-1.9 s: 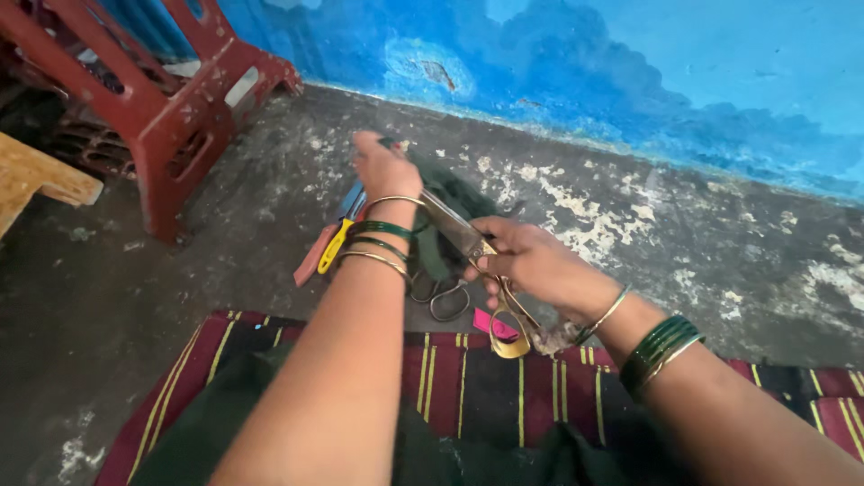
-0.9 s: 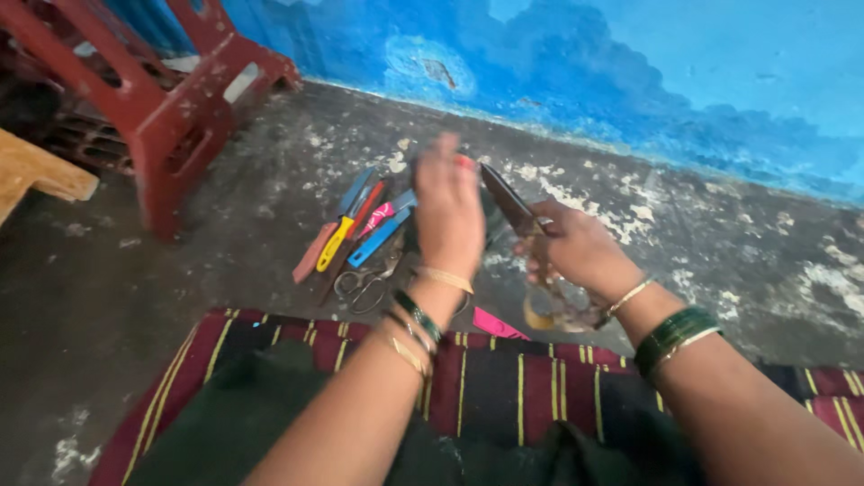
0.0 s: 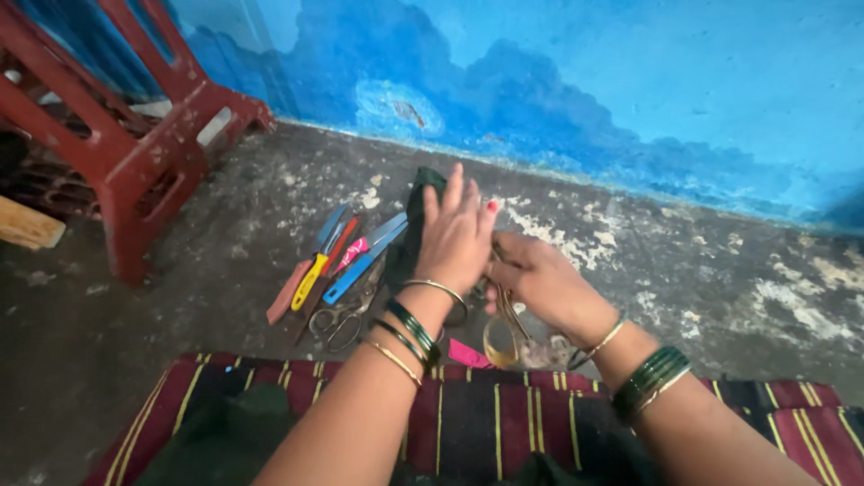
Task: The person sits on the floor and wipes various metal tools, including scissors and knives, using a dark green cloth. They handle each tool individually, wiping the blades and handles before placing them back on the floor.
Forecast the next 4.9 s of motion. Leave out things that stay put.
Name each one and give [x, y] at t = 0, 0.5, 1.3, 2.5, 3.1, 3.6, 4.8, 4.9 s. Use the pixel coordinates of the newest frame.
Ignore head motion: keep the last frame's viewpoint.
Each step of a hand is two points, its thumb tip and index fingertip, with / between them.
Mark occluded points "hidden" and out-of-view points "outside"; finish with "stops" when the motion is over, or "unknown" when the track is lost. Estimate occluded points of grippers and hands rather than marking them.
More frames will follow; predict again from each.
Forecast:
large brass-handled scissors: [502, 300] [504, 254] [525, 274] [542, 317] [476, 259] [417, 257] [430, 258] [434, 256]
dark green cloth: [416, 223] [472, 252] [422, 236] [437, 241] [432, 228] [440, 233] [480, 313] [480, 313]
left hand: [491, 207]/[471, 183] [456, 193]/[458, 190] [515, 226]/[487, 185] [530, 270]/[510, 221] [433, 225]/[437, 229] [408, 243]/[424, 249] [421, 263]/[434, 267] [423, 266]/[435, 267]
right hand: [486, 271]/[475, 267] [495, 265]/[492, 246] [514, 271]/[511, 273] [512, 263]/[517, 247] [482, 259]/[465, 250] [486, 280]/[458, 237] [478, 306]/[492, 295] [482, 312]/[486, 293]

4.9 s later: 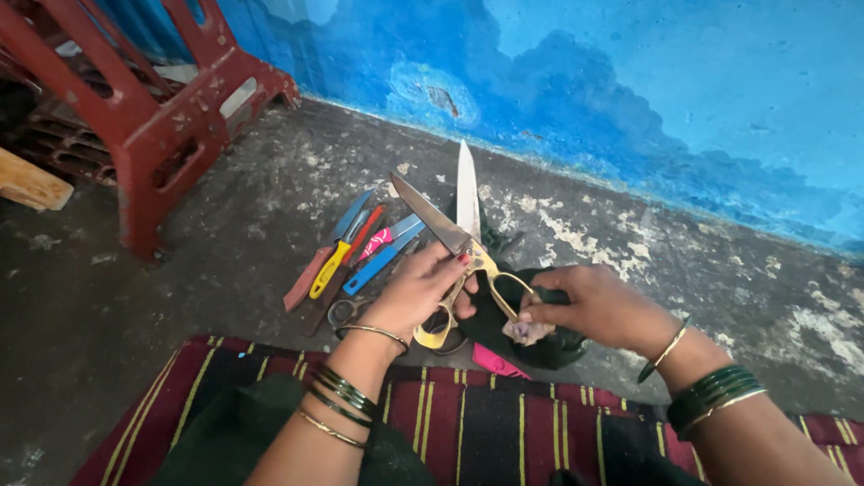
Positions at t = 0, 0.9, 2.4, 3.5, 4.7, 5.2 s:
large brass-handled scissors: [475, 252] [513, 297] [521, 295] [509, 276] [517, 270] [476, 254]
dark green cloth: [520, 317] [551, 236] [565, 257] [524, 282] [541, 274] [541, 282]
left hand: [464, 262]/[475, 264] [516, 309]/[515, 299] [524, 307]/[519, 292] [503, 292]/[508, 277] [510, 275]/[497, 268] [489, 263]/[482, 268]
right hand: [524, 317]/[527, 296] [592, 199]/[598, 179] [592, 212]/[591, 193] [514, 269]/[513, 253] [543, 241]/[544, 216] [563, 225]/[549, 225]

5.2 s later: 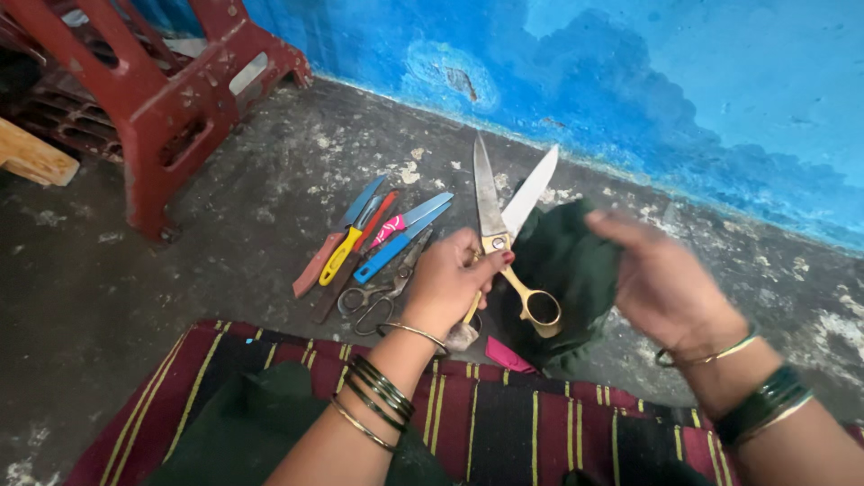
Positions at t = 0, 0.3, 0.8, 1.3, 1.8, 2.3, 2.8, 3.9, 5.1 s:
large brass-handled scissors: [497, 244] [530, 260] [520, 263] [533, 266] [543, 267] [524, 261] [505, 240] [430, 245] [425, 274]
dark green cloth: [567, 277] [568, 290] [559, 295] [596, 269] [586, 278] [553, 306] [552, 307] [608, 284] [571, 310]
left hand: [511, 255]/[502, 259] [545, 276]/[512, 278] [530, 278]/[500, 269] [528, 285]/[525, 278] [535, 287]/[529, 274] [525, 281]/[512, 265] [505, 258]/[496, 256] [427, 260]/[430, 260] [419, 288]/[422, 286]
right hand: [595, 217]/[578, 216] [561, 240]/[554, 232] [550, 251]/[543, 240] [644, 193]/[646, 183] [601, 218]/[599, 207] [542, 250]/[537, 238] [559, 259]/[554, 249] [707, 239]/[681, 217] [619, 298]/[649, 255]

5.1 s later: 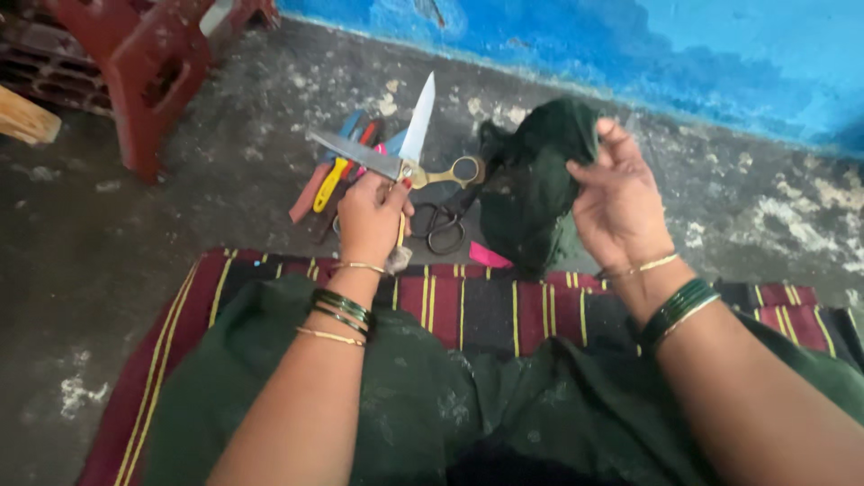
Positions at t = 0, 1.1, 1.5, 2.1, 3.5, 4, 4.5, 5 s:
large brass-handled scissors: [409, 173] [451, 123] [452, 135] [455, 128] [399, 104] [412, 119] [426, 115] [448, 117]
dark green cloth: [537, 182] [539, 148] [530, 160] [535, 148] [526, 144] [520, 118] [518, 138] [494, 125]
left hand: [405, 186]/[407, 185] [440, 128]/[444, 142] [441, 136]/[446, 141] [445, 130]/[451, 138] [386, 107]/[406, 116] [400, 125]/[415, 136] [415, 118]/[427, 130] [447, 125]/[452, 127]
right hand: [577, 165]/[600, 123] [585, 96]/[596, 59] [562, 112]/[566, 77] [573, 98]/[575, 67] [555, 107]/[555, 76] [540, 115]/[538, 67] [559, 112]/[530, 74] [505, 143]/[487, 83]

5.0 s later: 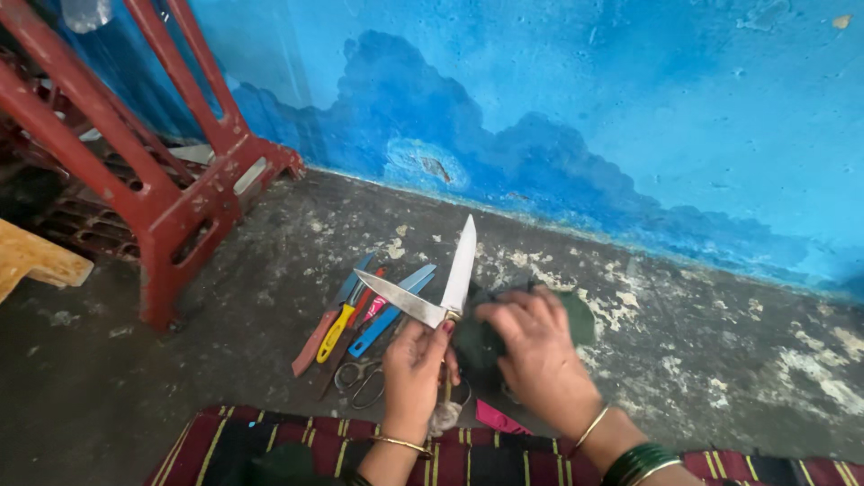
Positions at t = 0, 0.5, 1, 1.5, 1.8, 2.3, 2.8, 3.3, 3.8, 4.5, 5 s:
large brass-handled scissors: [448, 317] [444, 314] [451, 330] [442, 324] [424, 319] [428, 337] [479, 377] [466, 366] [459, 349] [481, 374] [474, 368]
dark green cloth: [489, 340] [496, 356] [499, 366] [519, 350] [528, 350] [544, 338] [539, 361] [506, 360] [487, 363] [515, 357] [500, 351]
left hand: [448, 326]/[453, 325] [437, 316]/[448, 322] [448, 325]/[459, 327] [430, 316]/[450, 311] [409, 309]/[434, 303] [419, 315]/[435, 321] [484, 356]/[492, 366] [464, 347]/[471, 355] [455, 343]/[467, 345] [483, 353]/[491, 358] [478, 350]/[484, 358]
right hand: [500, 353]/[480, 307] [502, 331]/[493, 307] [526, 343]/[504, 315] [552, 315]/[542, 300] [576, 301]/[573, 289] [590, 279]/[598, 278] [540, 307]/[542, 285] [513, 337]/[500, 318] [482, 357]/[469, 330] [517, 328]/[510, 301] [507, 342]/[495, 319]

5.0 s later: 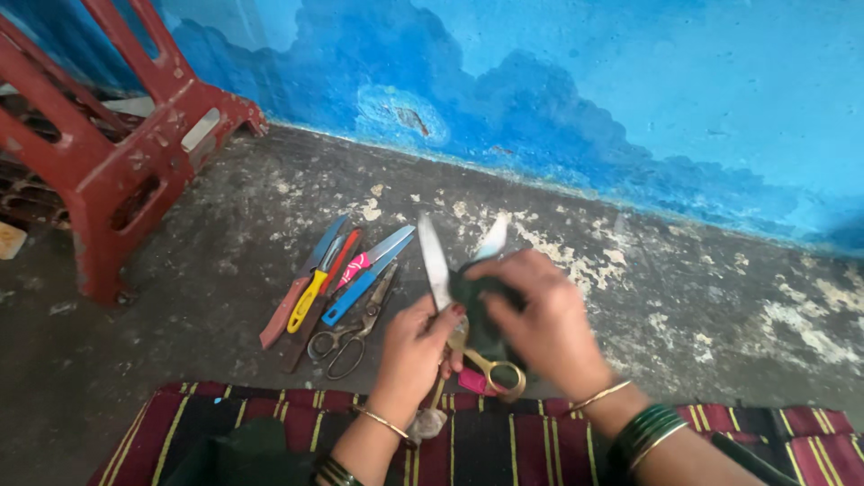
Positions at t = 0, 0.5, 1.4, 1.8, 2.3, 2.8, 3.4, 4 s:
large brass-handled scissors: [455, 327] [447, 321] [456, 328] [459, 326] [453, 326] [445, 313] [423, 297] [438, 317]
dark green cloth: [483, 308] [475, 312] [527, 299] [501, 327] [496, 319] [497, 318] [492, 295] [543, 298]
left hand: [459, 308]/[466, 316] [447, 308]/[458, 309] [458, 310]/[467, 318] [466, 309]/[475, 317] [458, 307]/[470, 305] [448, 296]/[454, 300] [418, 275]/[430, 282] [441, 295]/[447, 302]
right hand: [490, 298]/[478, 273] [477, 312]/[469, 283] [543, 246]/[549, 220] [487, 293]/[494, 274] [488, 285]/[480, 265] [496, 281]/[501, 264] [506, 262]/[496, 239] [569, 235]/[574, 220]

